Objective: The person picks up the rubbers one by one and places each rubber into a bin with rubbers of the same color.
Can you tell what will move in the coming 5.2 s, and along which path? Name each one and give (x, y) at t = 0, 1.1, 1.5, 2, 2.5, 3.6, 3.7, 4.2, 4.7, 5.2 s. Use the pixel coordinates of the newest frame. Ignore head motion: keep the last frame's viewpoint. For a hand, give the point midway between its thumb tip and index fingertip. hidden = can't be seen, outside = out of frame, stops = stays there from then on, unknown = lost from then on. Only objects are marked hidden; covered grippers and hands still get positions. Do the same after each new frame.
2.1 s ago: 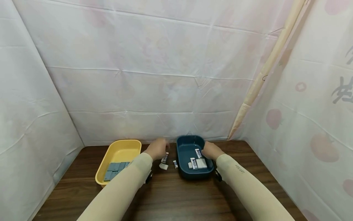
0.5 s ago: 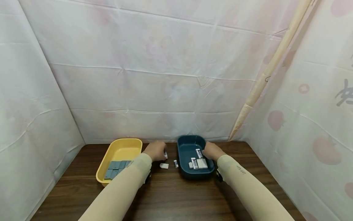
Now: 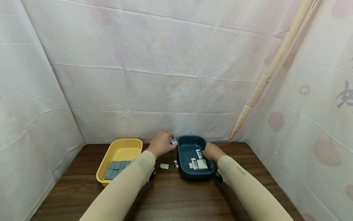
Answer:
white rubber with blue printed sleeve: (174, 141) (191, 155) (194, 155) (197, 154) stops
plain white rubber: (164, 166) hidden hidden hidden hidden hidden hidden (172, 146) (187, 148) hidden
left hand: (174, 145) (189, 153) (189, 159) (192, 164) (192, 159) (166, 168) (165, 167) (170, 148) (186, 149) (190, 154)

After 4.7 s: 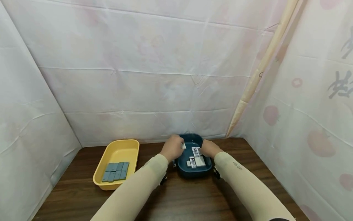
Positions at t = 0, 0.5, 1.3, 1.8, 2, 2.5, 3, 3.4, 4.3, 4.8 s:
plain white rubber: (184, 147) hidden hidden (190, 153) stops
small white rubber with blue sleeve: (174, 164) (174, 164) (174, 164) (174, 164) (174, 164) (174, 164) (174, 164) (173, 160) (185, 151) hidden
left hand: (182, 148) (187, 153) (188, 162) (186, 154) (177, 147) (172, 161) (172, 167) (171, 164) (184, 155) (186, 158)

